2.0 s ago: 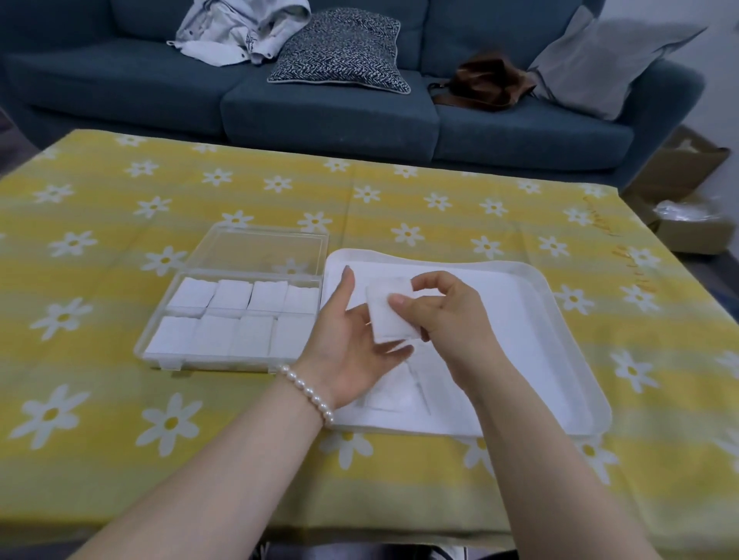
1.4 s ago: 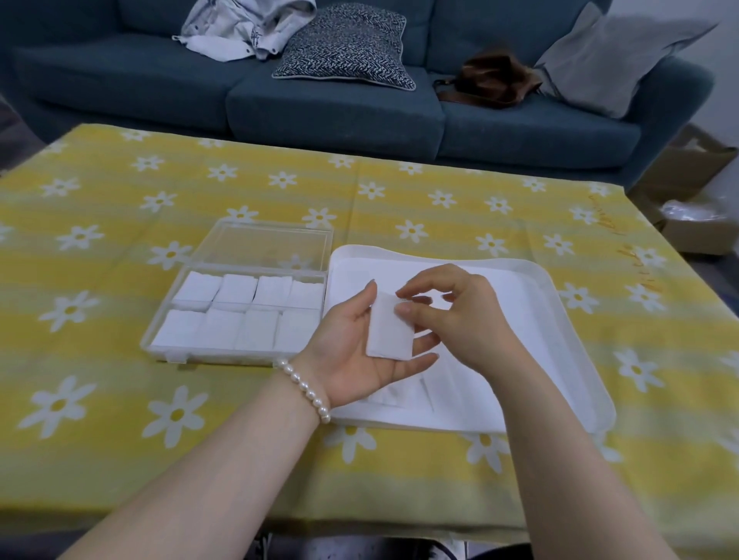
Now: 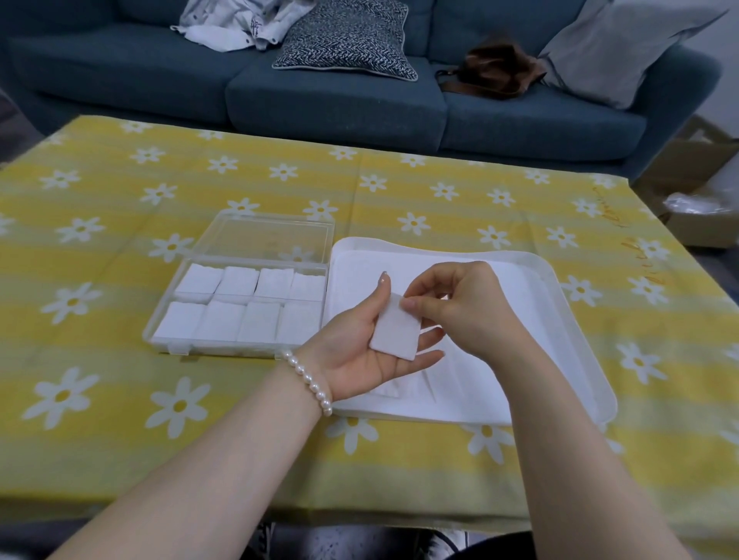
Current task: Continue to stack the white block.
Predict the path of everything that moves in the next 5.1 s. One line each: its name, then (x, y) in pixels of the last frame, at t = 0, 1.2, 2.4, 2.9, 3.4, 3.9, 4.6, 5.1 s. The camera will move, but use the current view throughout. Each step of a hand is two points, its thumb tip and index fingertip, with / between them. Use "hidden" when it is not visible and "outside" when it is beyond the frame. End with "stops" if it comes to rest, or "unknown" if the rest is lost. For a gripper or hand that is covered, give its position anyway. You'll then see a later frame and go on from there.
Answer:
stack of white cotton pads: (395, 330) (318, 291) (359, 311) (360, 312) (359, 308) (369, 304) (370, 295) (326, 275)
white cotton pad: hidden (382, 363) (397, 305) (406, 300) (427, 277) (378, 291) (373, 292) hidden
left hand: (393, 277)/(439, 298) (325, 280)/(342, 271) (394, 310)/(391, 296) (393, 316)/(390, 295) (360, 290)/(375, 288) (376, 277)/(393, 270) (370, 272)/(398, 272) (325, 254)/(347, 253)
right hand: (404, 302)/(409, 302) (384, 351)/(385, 330) (379, 324)/(393, 315) (424, 298)/(417, 303) (421, 281)/(420, 281) (393, 286)/(397, 296) (383, 285)/(387, 298) (390, 359)/(395, 338)

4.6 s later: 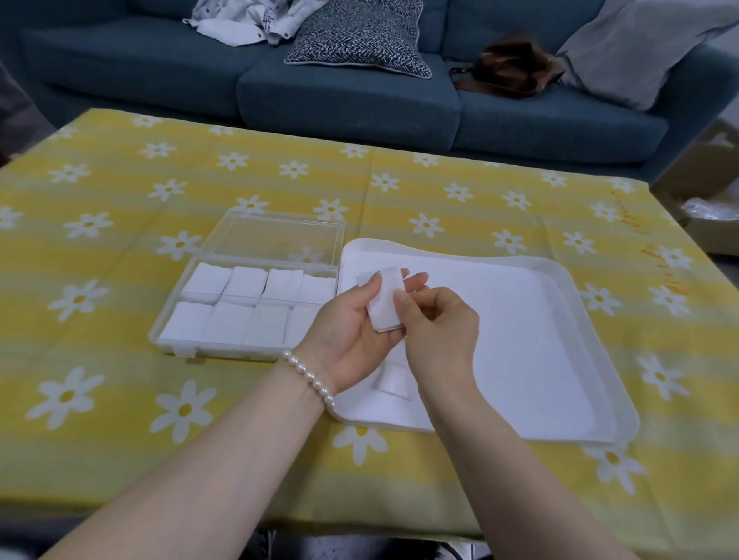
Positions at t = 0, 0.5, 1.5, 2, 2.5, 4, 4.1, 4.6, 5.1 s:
stack of white cotton pads: (383, 301) (337, 279) (378, 297) (374, 297) (347, 293) (358, 299) (345, 305) (299, 308) (310, 308)
white cotton pad: hidden (401, 352) (381, 292) (374, 295) hidden hidden hidden hidden hidden
white cotton pad: hidden (404, 320) hidden hidden (394, 311) (361, 294) hidden hidden hidden
left hand: (384, 277)/(413, 278) (337, 257)/(360, 257) (375, 271)/(401, 271) (381, 282)/(402, 277) (352, 280)/(369, 273) (347, 254)/(393, 275) (354, 276)/(384, 286) (298, 274)/(335, 286) (290, 266)/(346, 289)
right hand: (397, 291)/(401, 305) (401, 366)/(406, 344) (385, 302)/(392, 320) (386, 299)/(393, 321) (398, 321)/(407, 316) (381, 288)/(384, 288) (369, 287)/(365, 297) (321, 290)/(324, 297) (320, 300)/(329, 307)

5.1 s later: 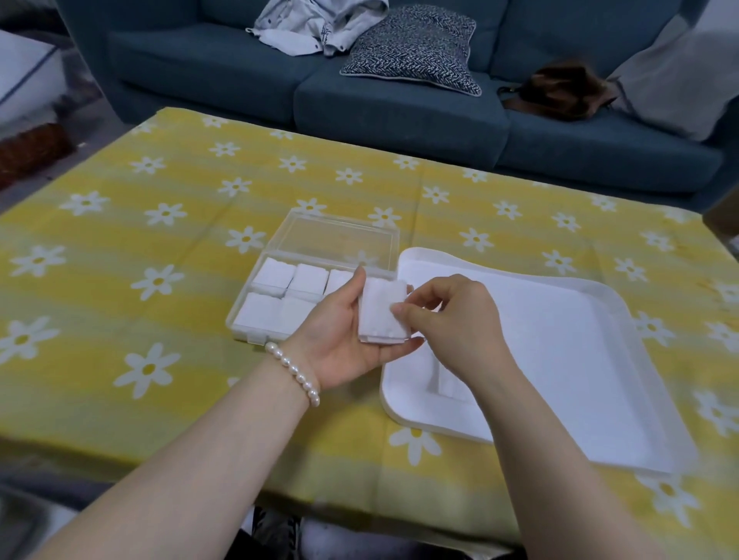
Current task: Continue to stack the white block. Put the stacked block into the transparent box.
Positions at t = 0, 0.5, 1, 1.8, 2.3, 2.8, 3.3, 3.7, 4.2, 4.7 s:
stack of white cotton pads: (383, 309) (401, 315) (392, 318) (307, 294) (297, 277) (338, 266) (315, 276) (330, 276) (313, 278) (313, 278)
left hand: (366, 268)/(418, 294) (384, 271)/(435, 300) (409, 321)/(432, 311) (298, 294)/(283, 283) (276, 283)/(281, 277) (310, 263)/(324, 257) (283, 273)/(294, 264) (321, 269)/(326, 265) (417, 295)/(419, 290) (473, 396)/(465, 349)
right hand: (395, 303)/(404, 310) (408, 307)/(420, 320) (406, 311)/(423, 295) (367, 283)/(367, 284) (425, 278)/(420, 280) (430, 279)/(423, 276) (390, 285)/(384, 282) (420, 276)/(415, 275) (524, 338)/(524, 328) (492, 397)/(498, 361)

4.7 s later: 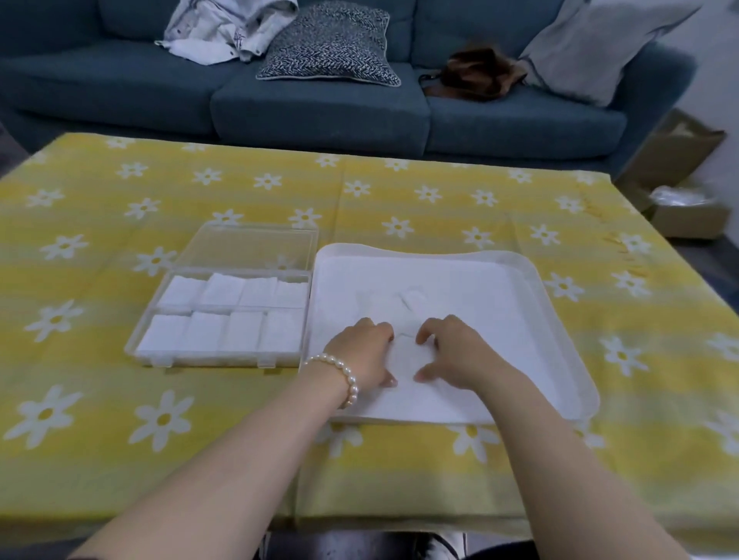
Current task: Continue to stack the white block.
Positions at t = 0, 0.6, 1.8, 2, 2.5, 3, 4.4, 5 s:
stack of white cotton pads: (379, 362) (374, 356) (383, 293) (383, 292) (354, 314) (358, 324) (343, 309) (347, 304)
white cotton pad: (413, 358) (425, 332) (386, 279) (387, 282) (354, 311) hidden hidden hidden
white cotton pad: (413, 300) (413, 300) hidden hidden hidden hidden (402, 277) (347, 290)
left hand: (397, 380)/(388, 336) (381, 332)/(367, 311) (383, 305)/(398, 298) (375, 269)/(387, 285) (383, 295)/(383, 293) (392, 318)/(398, 307) (341, 265)/(367, 282) (317, 259)/(377, 272)
right hand: (414, 378)/(419, 342) (424, 327)/(433, 327) (392, 287)/(401, 287) (391, 283)/(409, 279) (369, 327)/(369, 246) (352, 347)/(347, 290) (402, 274)/(403, 279) (359, 297)/(366, 285)

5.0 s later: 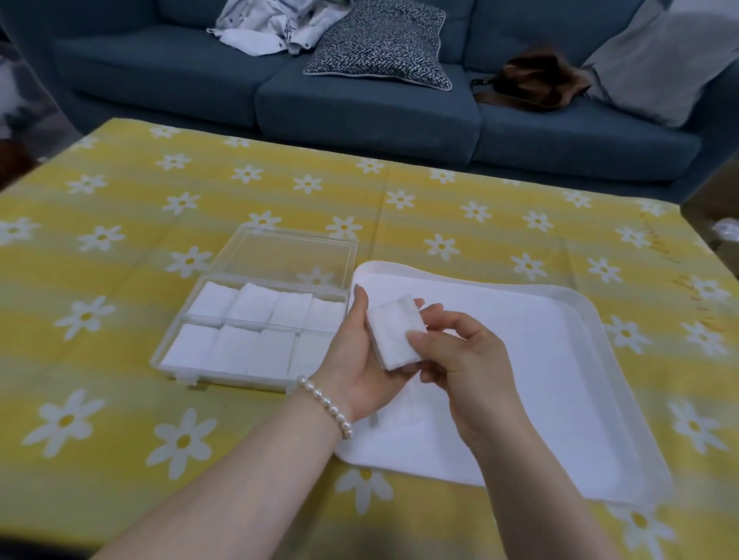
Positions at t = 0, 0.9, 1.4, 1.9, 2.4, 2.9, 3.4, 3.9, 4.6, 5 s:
stack of white cotton pads: (389, 339) (396, 340) (353, 319) (305, 302) (309, 304) (302, 305) (296, 305) (289, 306) stops
stack of white cotton pads: hidden hidden hidden hidden hidden (397, 398) (397, 398) (390, 373) (379, 334) (399, 329)
white cotton pad: hidden hidden hidden hidden hidden hidden (448, 370) (439, 365) (393, 340) (404, 324)
left hand: (361, 285)/(425, 306) (408, 318)/(439, 325) (361, 317)/(341, 304) (297, 297)/(282, 281) (303, 304)/(301, 293) (327, 305)/(324, 302) (331, 302)/(331, 284) (420, 361)/(415, 335) (361, 293)/(388, 299) (388, 291)/(416, 292)
right hand: (407, 337)/(416, 325) (403, 338)/(415, 324) (363, 317)/(383, 313) (386, 301)/(381, 299) (404, 296)/(399, 294) (441, 290)/(438, 289) (450, 354)/(459, 342) (439, 369)/(470, 356) (384, 343)/(405, 325) (391, 337)/(411, 325)

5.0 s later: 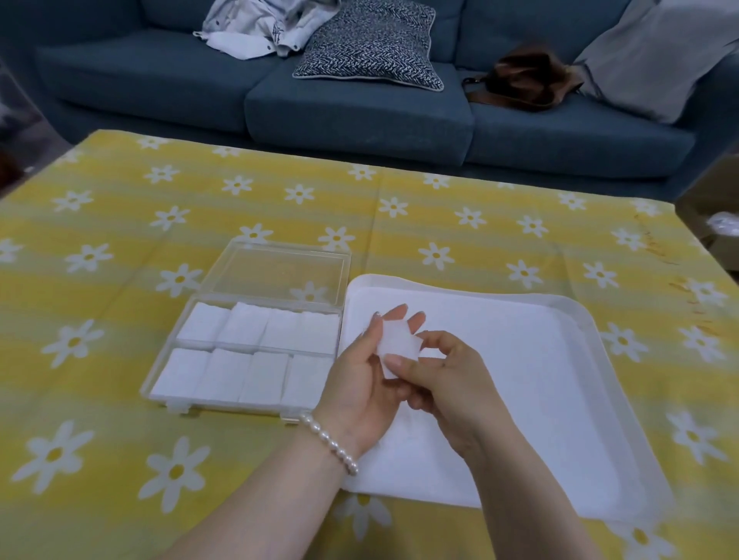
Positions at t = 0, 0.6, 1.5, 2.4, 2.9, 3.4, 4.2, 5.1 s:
stack of white cotton pads: (394, 350) (389, 359) (335, 350) (362, 363) (374, 386) (381, 386) (375, 368) (382, 380)
white cotton pad: hidden hidden (406, 366) (406, 362) (408, 362) (420, 347) (406, 346) (431, 349)
left hand: (381, 312)/(410, 311) (363, 304)/(431, 334) (349, 313)/(351, 322) (397, 315)/(400, 322) (401, 334)/(410, 337) (393, 331)/(405, 340) (337, 303)/(397, 311) (402, 339)/(422, 327)
right hand: (385, 361)/(405, 346) (399, 351)/(414, 352) (410, 385)/(419, 363) (401, 376)/(415, 372) (398, 351)/(399, 351) (433, 326)/(429, 319) (415, 327)/(427, 332) (428, 333)/(436, 329)

